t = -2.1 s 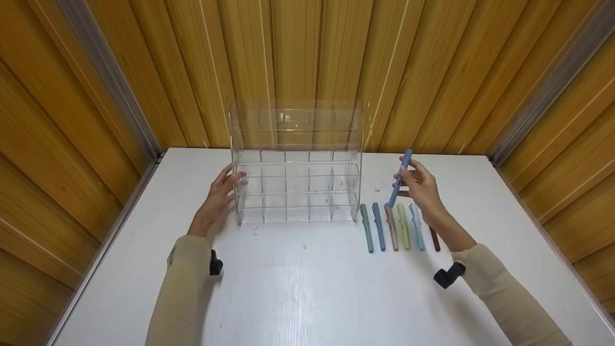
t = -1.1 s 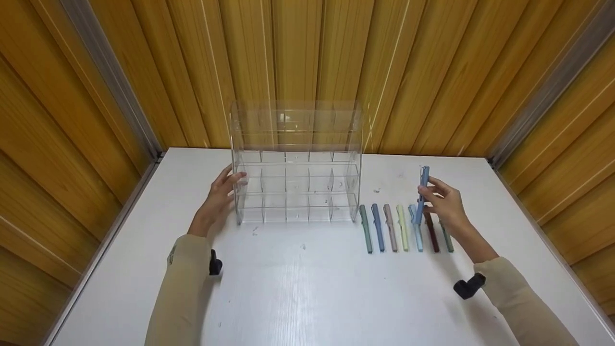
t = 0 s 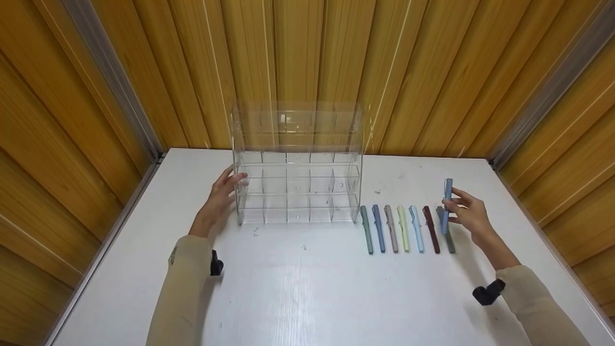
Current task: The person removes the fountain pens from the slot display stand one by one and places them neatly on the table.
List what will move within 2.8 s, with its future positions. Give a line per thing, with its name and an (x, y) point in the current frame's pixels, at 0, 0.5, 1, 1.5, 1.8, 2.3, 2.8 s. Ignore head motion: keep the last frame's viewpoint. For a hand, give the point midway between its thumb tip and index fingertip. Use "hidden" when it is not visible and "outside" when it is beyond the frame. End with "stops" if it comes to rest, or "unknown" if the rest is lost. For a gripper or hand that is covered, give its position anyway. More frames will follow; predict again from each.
blue fountain pen: (447, 206) (453, 212) (466, 217) (469, 226) (465, 229) (460, 229) (459, 229)
right hand: (452, 197) (458, 202) (472, 209) (474, 219) (468, 222) stops

